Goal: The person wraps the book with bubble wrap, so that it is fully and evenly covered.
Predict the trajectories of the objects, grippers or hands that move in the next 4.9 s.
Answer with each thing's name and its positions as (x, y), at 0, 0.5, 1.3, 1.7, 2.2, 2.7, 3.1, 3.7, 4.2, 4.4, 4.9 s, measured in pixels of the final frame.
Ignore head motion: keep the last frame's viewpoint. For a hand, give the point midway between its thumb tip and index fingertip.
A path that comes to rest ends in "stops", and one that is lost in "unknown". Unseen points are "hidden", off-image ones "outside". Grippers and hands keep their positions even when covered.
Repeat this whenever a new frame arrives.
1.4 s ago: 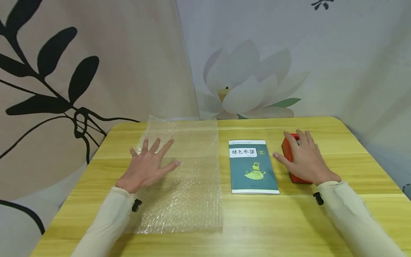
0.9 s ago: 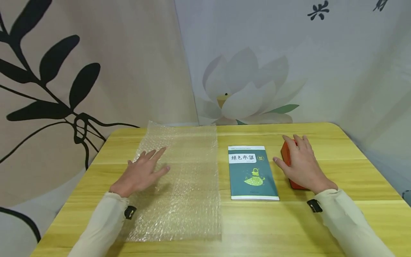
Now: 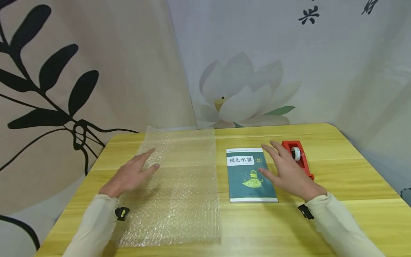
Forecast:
left hand: (153, 156) (150, 154) (146, 152) (143, 155) (142, 155) (143, 154) (141, 155) (137, 154) (133, 163) (133, 165) (130, 176)
right hand: (257, 158) (250, 164) (236, 175) (229, 180) (223, 185) (214, 195) (208, 200) (207, 200) (210, 198) (211, 195) (214, 190)

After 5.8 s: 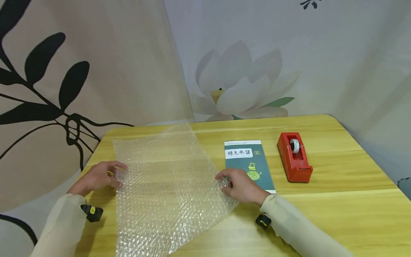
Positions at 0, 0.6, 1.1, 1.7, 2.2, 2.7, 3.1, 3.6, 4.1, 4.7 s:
left hand: (122, 178) (119, 180) (112, 175) (153, 161) (181, 159) (191, 152) (202, 152) (211, 153) (217, 152) (222, 153)
right hand: (215, 185) (215, 183) (217, 178) (224, 173) (227, 170) (232, 167) (235, 166) (240, 164) (246, 164) (251, 168)

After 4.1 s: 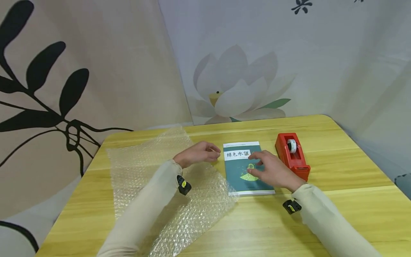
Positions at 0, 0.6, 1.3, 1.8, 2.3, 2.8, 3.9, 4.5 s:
teal paperback book: (247, 168) (247, 168) (247, 168) (247, 168) (247, 168) (248, 167) (251, 161) (250, 152)
left hand: (216, 154) (221, 155) (225, 153) (226, 154) (228, 155) (229, 153) (233, 149) (232, 138)
right hand: (245, 165) (250, 168) (255, 172) (255, 171) (254, 172) (255, 175) (253, 170) (255, 161)

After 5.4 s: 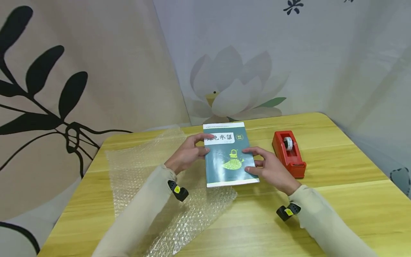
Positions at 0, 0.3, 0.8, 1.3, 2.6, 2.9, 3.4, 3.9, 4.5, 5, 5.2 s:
teal paperback book: (229, 154) (223, 156) (212, 160) (203, 164) (179, 171) (175, 172) (169, 174) (166, 174) (163, 173) stops
left hand: (209, 144) (203, 146) (191, 150) (182, 154) (161, 162) (157, 163) (152, 164) (149, 164) stops
right hand: (239, 161) (234, 163) (222, 166) (212, 170) (190, 177) (190, 178) (184, 182) (180, 182) (177, 181) stops

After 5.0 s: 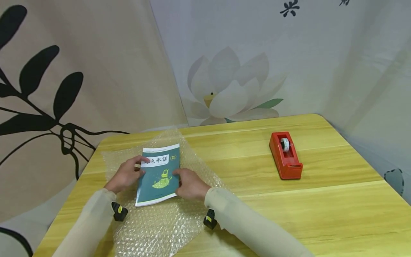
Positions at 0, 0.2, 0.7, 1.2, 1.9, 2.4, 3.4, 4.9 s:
clear bubble wrap sheet: (161, 187) (161, 187) (161, 187) (161, 187) (161, 187) (161, 187) (161, 187) (160, 178)
left hand: (143, 167) (144, 167) (144, 167) (145, 167) (142, 172) (131, 199) (136, 214) (140, 188)
right hand: (173, 182) (173, 182) (174, 182) (169, 181) (171, 182) (172, 189) (170, 191) (158, 200)

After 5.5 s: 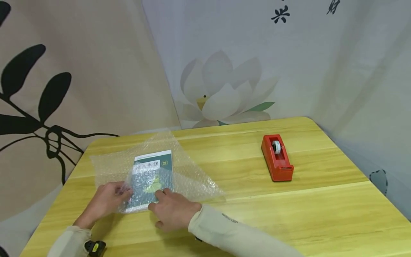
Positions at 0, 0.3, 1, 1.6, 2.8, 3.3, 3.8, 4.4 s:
left hand: (129, 192) (128, 193) (126, 187) (126, 172) (143, 146) (139, 142) (144, 145) (150, 144)
right hand: (151, 219) (152, 217) (153, 213) stops

